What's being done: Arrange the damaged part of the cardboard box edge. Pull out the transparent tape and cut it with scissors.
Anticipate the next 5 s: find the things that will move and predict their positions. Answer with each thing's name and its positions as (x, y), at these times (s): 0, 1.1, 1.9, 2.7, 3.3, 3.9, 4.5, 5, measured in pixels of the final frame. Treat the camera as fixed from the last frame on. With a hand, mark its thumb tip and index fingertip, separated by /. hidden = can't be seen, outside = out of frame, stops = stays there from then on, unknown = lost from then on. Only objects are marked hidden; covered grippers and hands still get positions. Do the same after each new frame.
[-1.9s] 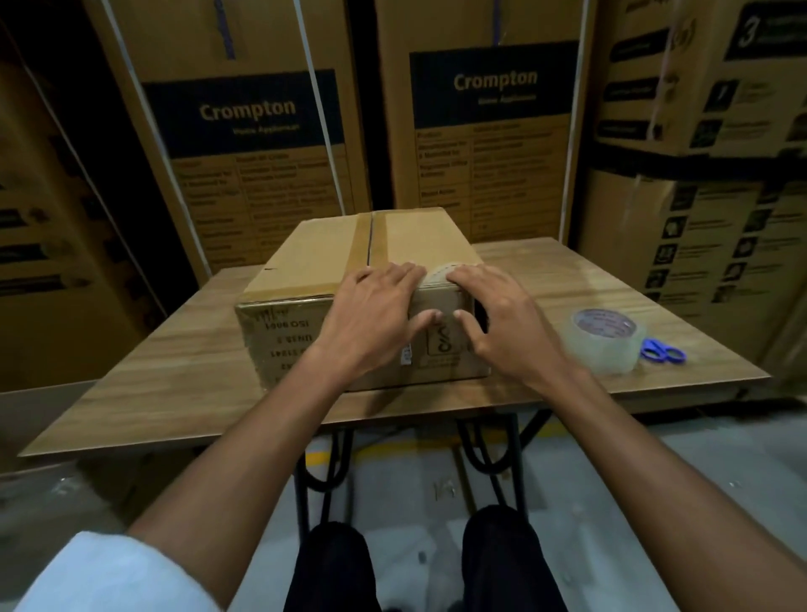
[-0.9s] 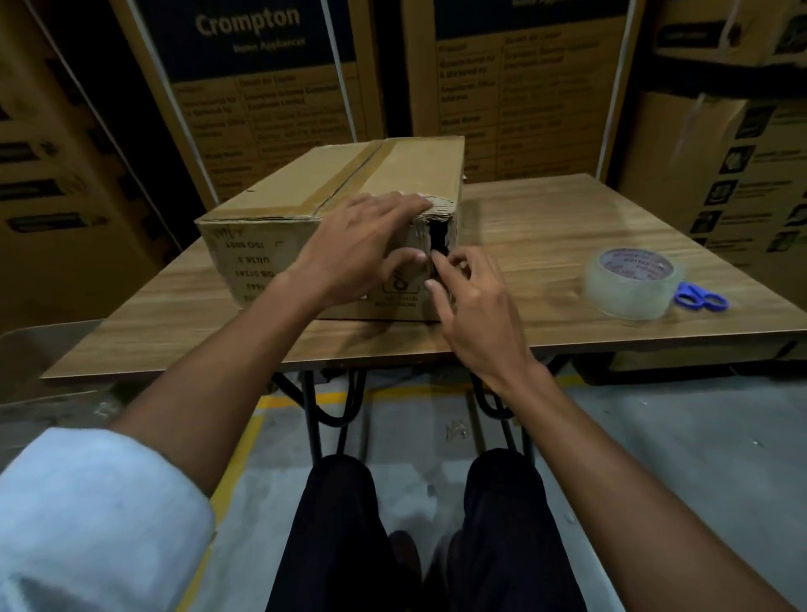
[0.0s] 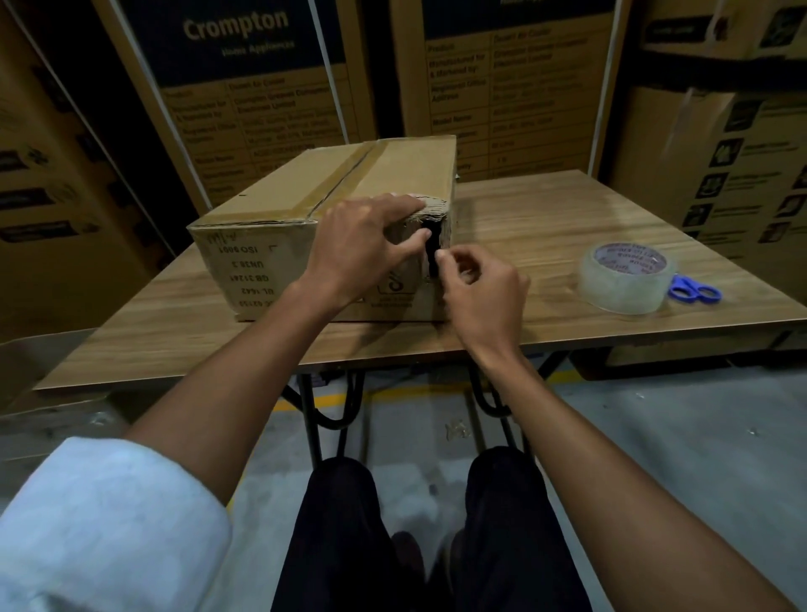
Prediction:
roll of transparent tape: (625, 278) (625, 278) (620, 274) (585, 270) (579, 295) (576, 301) (578, 277) (589, 277)
left hand: (430, 229)/(422, 197) (425, 271)/(418, 202) (451, 259)/(440, 188) (558, 273)/(543, 245) (534, 242)/(539, 248) (512, 225)/(537, 214) (567, 225)/(550, 212) (567, 145)/(551, 181)
right hand: (444, 248)/(443, 250) (452, 329)/(436, 278) (618, 285)/(616, 276) (593, 287)/(591, 263) (573, 264)/(585, 290) (566, 245)/(581, 282) (576, 251)/(578, 268) (579, 251)/(580, 273)

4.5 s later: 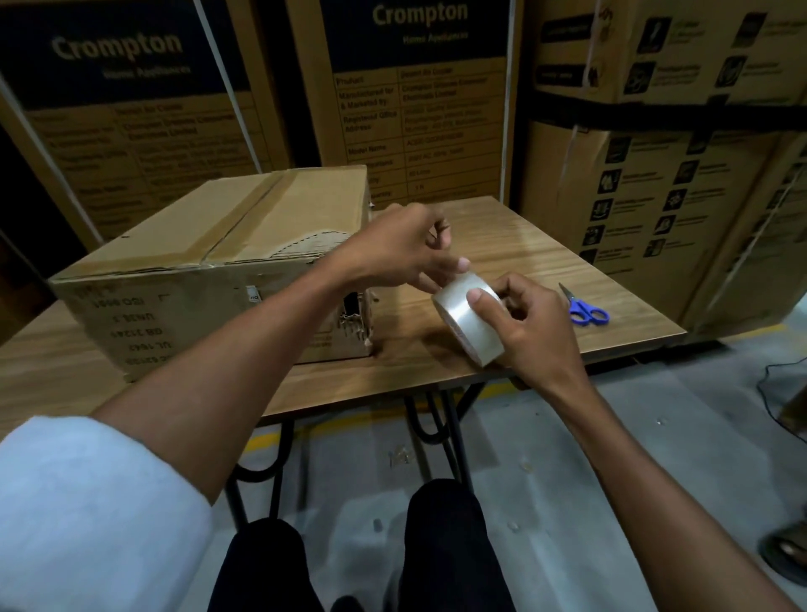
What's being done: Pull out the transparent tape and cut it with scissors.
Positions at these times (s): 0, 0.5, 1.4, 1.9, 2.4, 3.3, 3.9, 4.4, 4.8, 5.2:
roll of transparent tape: (472, 319) (480, 321) (478, 325) (468, 317) (483, 315) (491, 324) (484, 304) (495, 314) (493, 310) (489, 305)
left hand: (464, 263)/(447, 250) (457, 187)/(445, 222) (468, 291)/(462, 300) (439, 288)/(436, 281) (429, 252)/(435, 263) (461, 230)/(464, 224) (463, 187)/(459, 178) (471, 170)/(471, 161) (499, 159)/(497, 154) (496, 161)/(496, 153)
right hand: (474, 289)/(479, 304) (475, 291)/(480, 308) (490, 312)/(493, 326) (488, 317)/(486, 319) (475, 295)/(482, 304) (476, 269)/(492, 306) (477, 271)/(482, 294) (485, 258)/(505, 306) (517, 251)/(524, 304) (590, 308)/(597, 316)

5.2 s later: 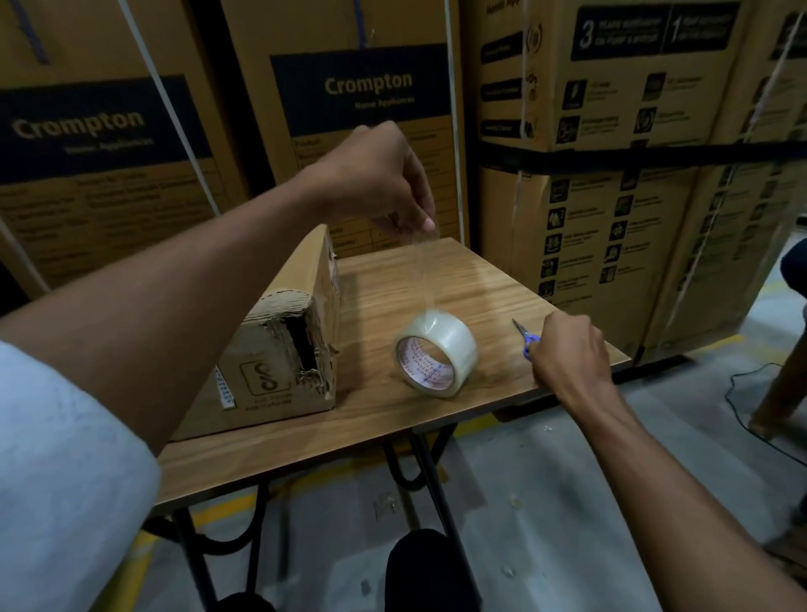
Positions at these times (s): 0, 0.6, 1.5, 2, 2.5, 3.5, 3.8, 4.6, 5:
roll of transparent tape: (435, 353) (420, 351) (421, 347) (417, 349) (413, 351) (411, 348) (404, 354) (412, 351) (416, 349)
blue-handled scissors: (530, 339) (522, 338) (494, 290) (476, 303) (460, 300) (449, 300) (448, 302) (439, 303) (441, 318)
left hand: (430, 220)/(430, 213) (422, 217)/(421, 208) (421, 215)/(421, 206) (413, 213)/(413, 205) (418, 217)/(418, 208) (423, 212)/(424, 205) (423, 213)/(425, 207) (426, 213)/(425, 206) (416, 217)/(418, 208)
right hand: (540, 343)/(548, 351) (545, 346)/(543, 344) (503, 302)/(498, 289) (474, 326)/(501, 318) (463, 323)/(487, 309) (457, 315)/(486, 302) (457, 314)/(477, 303) (450, 305)/(469, 310) (453, 321)/(467, 328)

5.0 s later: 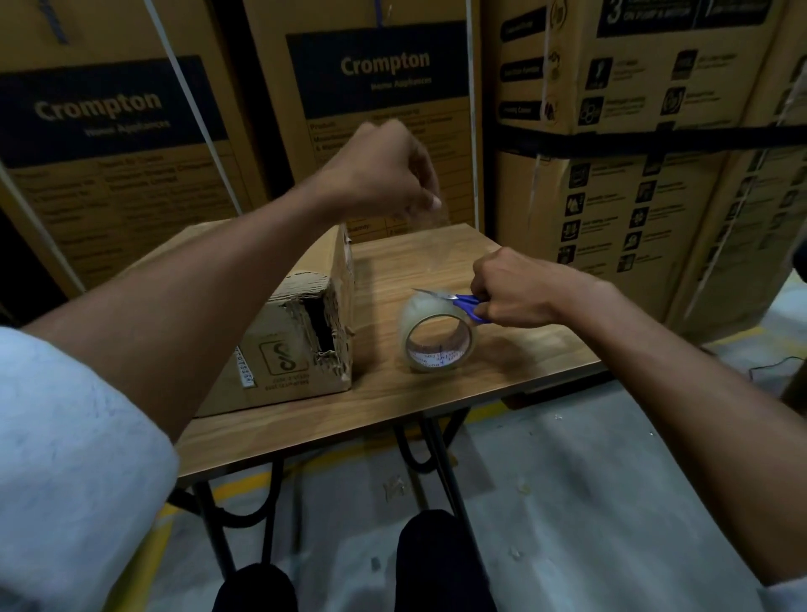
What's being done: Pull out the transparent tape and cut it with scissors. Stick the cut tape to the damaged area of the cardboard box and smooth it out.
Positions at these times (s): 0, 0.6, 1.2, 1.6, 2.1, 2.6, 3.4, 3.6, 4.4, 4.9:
roll of transparent tape: (435, 332) (439, 331) (436, 336) (430, 328) (463, 343) (461, 348) (442, 343) stops
blue-handled scissors: (460, 302) (476, 304) (482, 306) (480, 315) (512, 340) (515, 359) (503, 361) stops
cut strip of transparent tape: (431, 240) (422, 251) (409, 259) (412, 254) (455, 272) (471, 288) (408, 245) (370, 244) (317, 323) (310, 313)
left hand: (436, 199)/(438, 190) (435, 309)/(419, 229) (457, 297)/(403, 245) (466, 298)/(403, 235) (498, 319)/(453, 256) (501, 331)/(475, 265) (390, 232)/(392, 224) (347, 235)/(347, 223) (283, 335)/(273, 324) (272, 322)/(264, 314)
right hand: (471, 306)/(484, 313) (487, 314)/(496, 309) (454, 283)/(464, 307) (464, 300)/(467, 301) (498, 314)/(497, 319) (499, 336)/(505, 339) (465, 220)/(436, 231) (395, 264)/(392, 253) (351, 310)/(349, 301) (344, 292)/(341, 284)

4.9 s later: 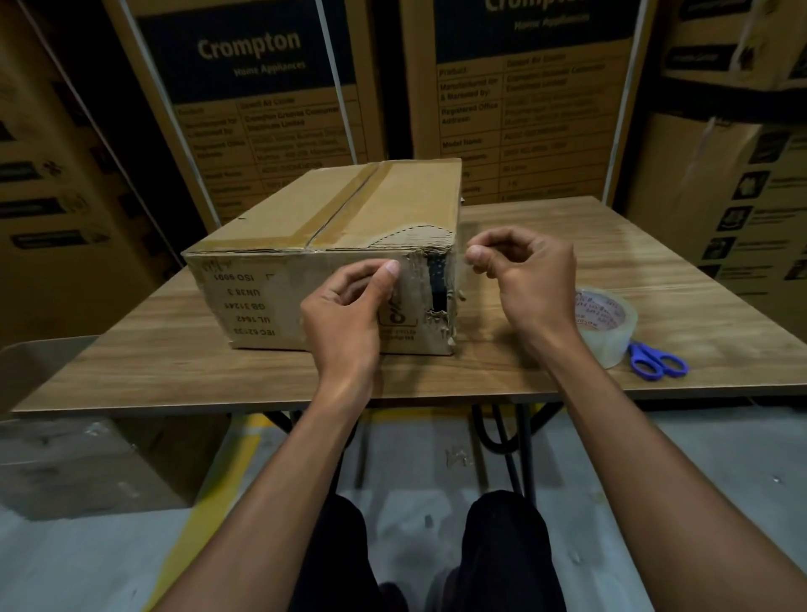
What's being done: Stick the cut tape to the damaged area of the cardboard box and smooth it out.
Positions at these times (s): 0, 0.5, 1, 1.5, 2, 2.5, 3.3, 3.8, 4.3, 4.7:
left hand: (393, 271)/(386, 263) (399, 274)/(383, 258) (399, 271)/(354, 258) (400, 251)/(391, 232) (417, 269)/(394, 243) (420, 276)/(392, 244) (422, 280)/(396, 245) (419, 272)/(397, 250) (409, 259)/(397, 246) (394, 280)/(391, 238)
right hand: (470, 251)/(471, 242) (467, 251)/(468, 241) (471, 252)/(471, 239) (467, 251)/(470, 239) (462, 248)/(464, 233) (466, 266)/(480, 234) (485, 292)/(506, 258) (416, 276)/(456, 250) (459, 233)/(450, 235) (465, 257)/(467, 236)

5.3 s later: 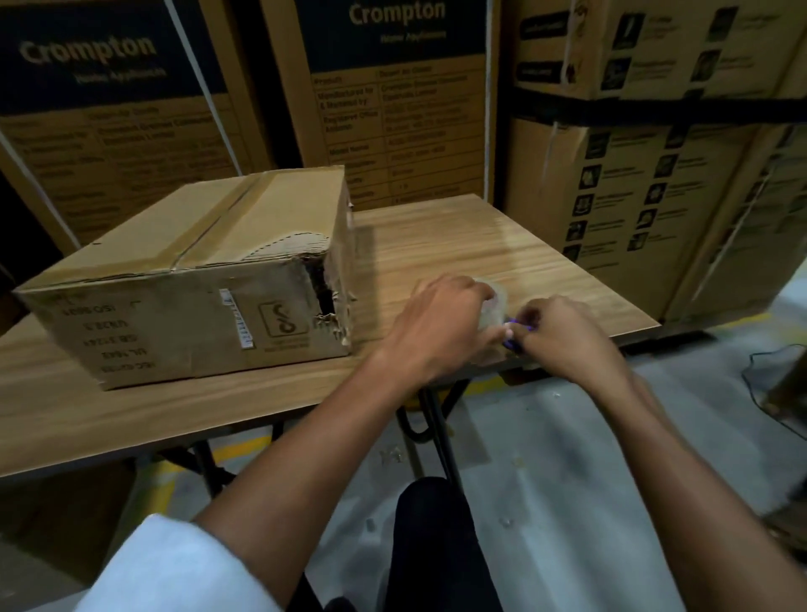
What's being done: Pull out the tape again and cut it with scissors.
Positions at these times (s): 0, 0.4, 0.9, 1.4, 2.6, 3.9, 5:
roll of transparent tape: (485, 315) (468, 309) (445, 298) (432, 299) (417, 296) (407, 297) (402, 298)
blue-handled scissors: (514, 333) (520, 320) (524, 280) (524, 259) (470, 279) (445, 276) (424, 281)
left hand: (512, 326)/(494, 294) (481, 314)/(470, 309) (449, 298)/(443, 295) (424, 315)/(422, 310) (438, 297)/(434, 299) (429, 308)/(420, 294) (426, 303)/(419, 291)
right hand: (502, 330)/(516, 336) (513, 329)/(522, 325) (511, 306)/(520, 292) (475, 267)/(484, 280) (446, 282)/(445, 271) (438, 285)/(429, 270) (436, 291)/(421, 270)

